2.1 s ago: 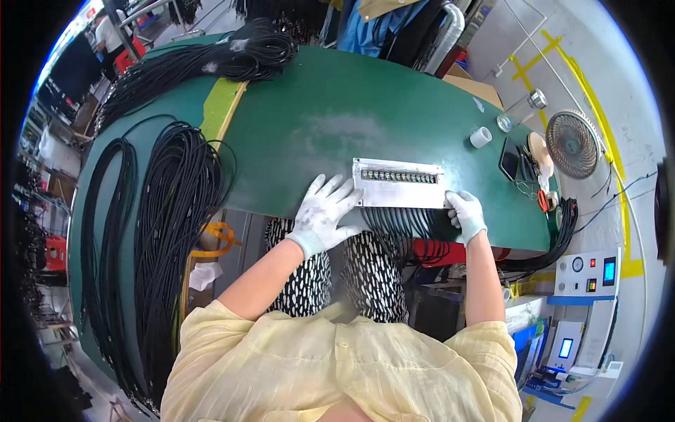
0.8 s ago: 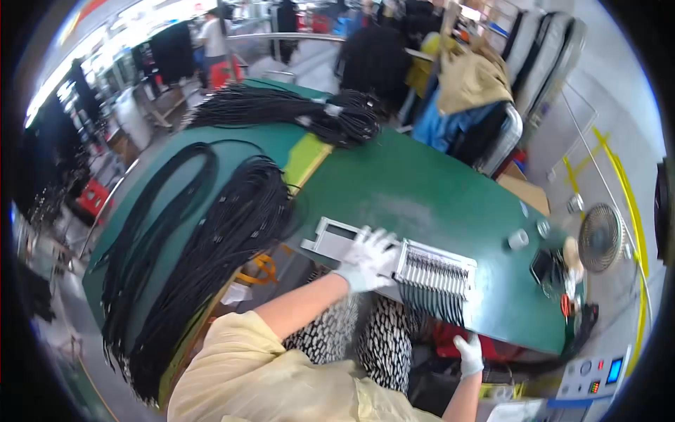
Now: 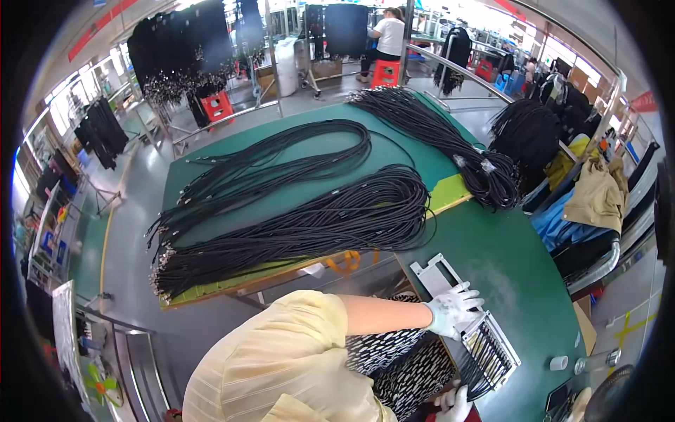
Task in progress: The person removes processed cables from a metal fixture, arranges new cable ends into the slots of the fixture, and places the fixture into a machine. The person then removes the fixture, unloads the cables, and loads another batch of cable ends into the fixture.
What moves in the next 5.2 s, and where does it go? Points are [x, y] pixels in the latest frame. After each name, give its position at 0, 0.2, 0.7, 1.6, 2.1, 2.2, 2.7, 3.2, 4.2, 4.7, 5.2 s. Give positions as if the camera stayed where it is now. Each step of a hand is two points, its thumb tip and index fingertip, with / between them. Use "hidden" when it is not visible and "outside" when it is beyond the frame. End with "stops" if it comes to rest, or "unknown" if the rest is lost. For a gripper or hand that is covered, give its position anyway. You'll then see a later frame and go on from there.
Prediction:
bundle of black cables with metal plugs: [471, 380] [468, 384] outside [510, 316] [517, 265] stops
left hand: [454, 340]/[480, 313] [454, 339]/[479, 313] [442, 368]/[477, 345] [490, 201]/[499, 212] [462, 284]/[465, 280] [457, 287]/[462, 282] [412, 198]/[414, 188] [373, 145]/[357, 139] [350, 127]/[349, 129] [361, 131]/[359, 129] [363, 135]/[360, 131]
right hand: [467, 382]/[455, 382] [460, 382]/[449, 381] outside [570, 393]/[575, 385] [522, 324]/[540, 308] [495, 339]/[517, 318] [471, 358]/[502, 341] [471, 355]/[496, 346] stops

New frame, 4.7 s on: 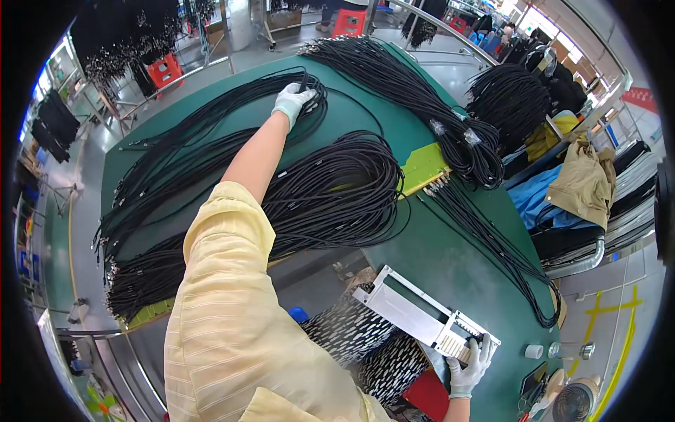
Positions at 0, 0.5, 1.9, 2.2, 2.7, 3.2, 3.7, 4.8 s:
hinged metal cable fixture: [439, 324] [440, 323] [431, 304] stops
bundle of black cables with metal plugs: [248, 105] [247, 107] [178, 135] [149, 171] [118, 125] [114, 145] [110, 211] [487, 394]
left hand: [315, 90]/[313, 88] [319, 95]/[314, 90] [285, 129]/[276, 122] [260, 183]/[256, 150] [179, 119]/[182, 104] [102, 127]/[111, 116] [68, 163]/[73, 150] [450, 325]/[456, 324]
right hand: [448, 358]/[473, 343] [450, 358]/[472, 344] [387, 209]/[374, 191] [248, 114]/[246, 117] [43, 164]/[77, 141] [582, 111]/[553, 109] [526, 242]/[483, 247] [521, 414]/[525, 415]

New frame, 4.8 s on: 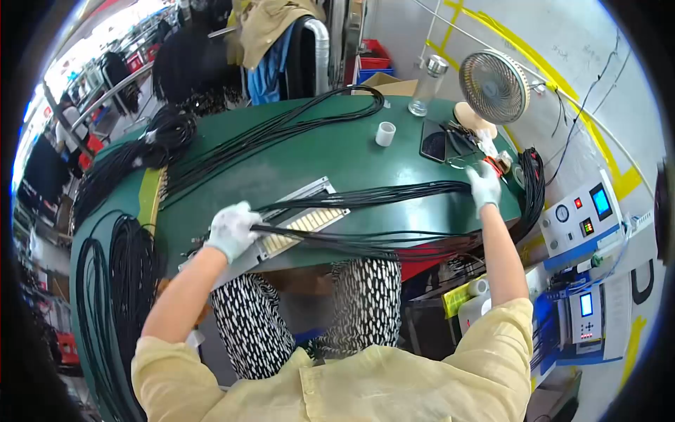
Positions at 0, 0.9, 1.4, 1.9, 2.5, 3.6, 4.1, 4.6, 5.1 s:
hinged metal cable fixture: [269, 237] [269, 237] [269, 237] [269, 237] [269, 237] [269, 237] [264, 234] [252, 243] [251, 260]
bundle of black cables with metal plugs: [364, 216] [371, 212] [374, 212] [370, 213] [344, 216] [355, 208] [351, 195] [347, 185] [335, 213]
left hand: [256, 233]/[256, 226] [267, 228]/[258, 226] [267, 227]/[259, 227] [268, 229]/[259, 227] [261, 231]/[260, 227] [244, 221]/[242, 201] [232, 243]/[221, 233] [222, 262]/[217, 235] [233, 288]/[214, 263]
right hand: [467, 168]/[477, 162] [420, 139]/[446, 132] [418, 139]/[447, 131] [393, 166]/[416, 139] [396, 245]/[394, 236] [305, 217]/[306, 210] [321, 190]/[311, 176] [327, 186]/[326, 175] [311, 235]/[311, 213]

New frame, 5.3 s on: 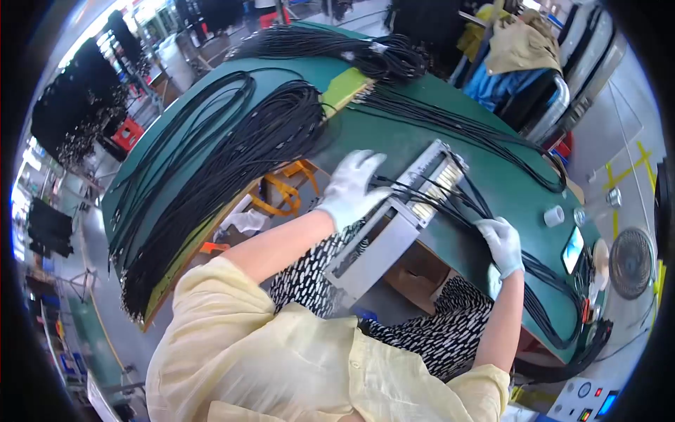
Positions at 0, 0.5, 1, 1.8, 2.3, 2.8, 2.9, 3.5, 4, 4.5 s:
bundle of black cables with metal plugs: [501, 245] [513, 234] [511, 228] [504, 221] [502, 226] [504, 227] [505, 228] [511, 222] [516, 238] [508, 228]
left hand: [386, 190]/[380, 157] [420, 171]/[424, 155] [407, 162]/[411, 154] [409, 186]/[408, 179] [402, 180]/[404, 177] [408, 185]/[411, 184] [418, 206]/[423, 199] [422, 202]/[422, 193] [412, 185]/[406, 180] [403, 177]/[403, 173]
right hand: [482, 226]/[480, 224] [479, 201]/[487, 196] [462, 198]/[464, 193] [441, 214]/[446, 208] [437, 217]/[441, 213] [436, 219]/[438, 213] [435, 219]/[438, 214] [443, 216]/[445, 209] [443, 217]/[447, 214] [443, 215]/[448, 216]

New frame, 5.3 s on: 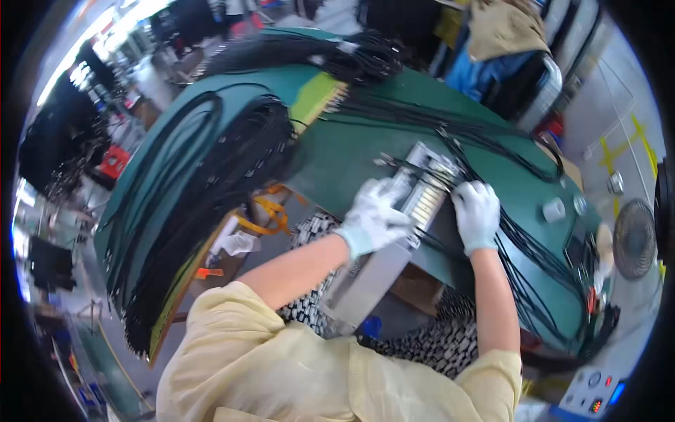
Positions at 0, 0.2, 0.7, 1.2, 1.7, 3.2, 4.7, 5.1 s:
left hand: [406, 233]/[408, 224] [408, 227]/[407, 220] [402, 208]/[404, 205] [406, 214]/[405, 210] [404, 209]/[407, 205] [382, 194]/[385, 189] [407, 230]/[416, 220] [416, 207]/[415, 196]
right hand: [458, 195]/[461, 195] [454, 198]/[457, 195] [436, 232]/[442, 224] [409, 230]/[412, 213] [413, 226]/[417, 214] [438, 225]/[443, 224] [453, 211]/[459, 206] [436, 213]/[438, 205]

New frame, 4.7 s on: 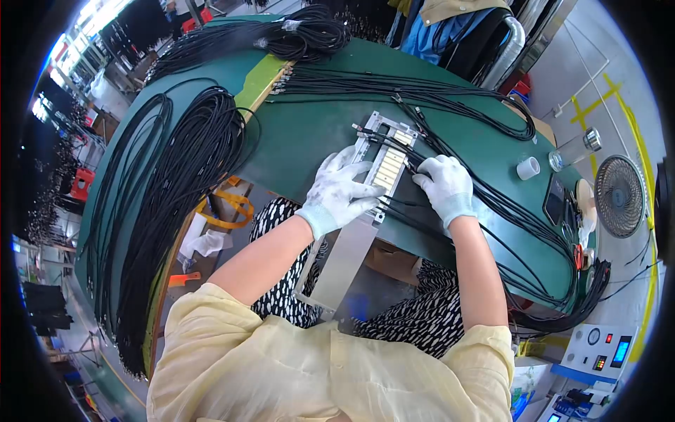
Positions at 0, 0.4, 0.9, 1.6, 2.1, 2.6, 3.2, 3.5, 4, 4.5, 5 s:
left hand: [369, 205]/[378, 193] [375, 180]/[372, 168] [347, 162]/[346, 156] [376, 201]/[381, 187] [372, 189]/[376, 180] [379, 186]/[376, 174] [365, 170]/[365, 170] [348, 159]/[344, 158] [345, 156]/[347, 152] [376, 195]/[381, 176] [370, 192]/[379, 174]
right hand: [418, 179]/[424, 173] [398, 183]/[400, 174] [401, 191]/[404, 186] [404, 186]/[409, 184] [411, 172]/[418, 167] [387, 188]/[389, 177] [387, 187]/[387, 178] [403, 181]/[407, 176] [412, 185]/[416, 183] [406, 182]/[413, 177] [401, 190]/[397, 181]

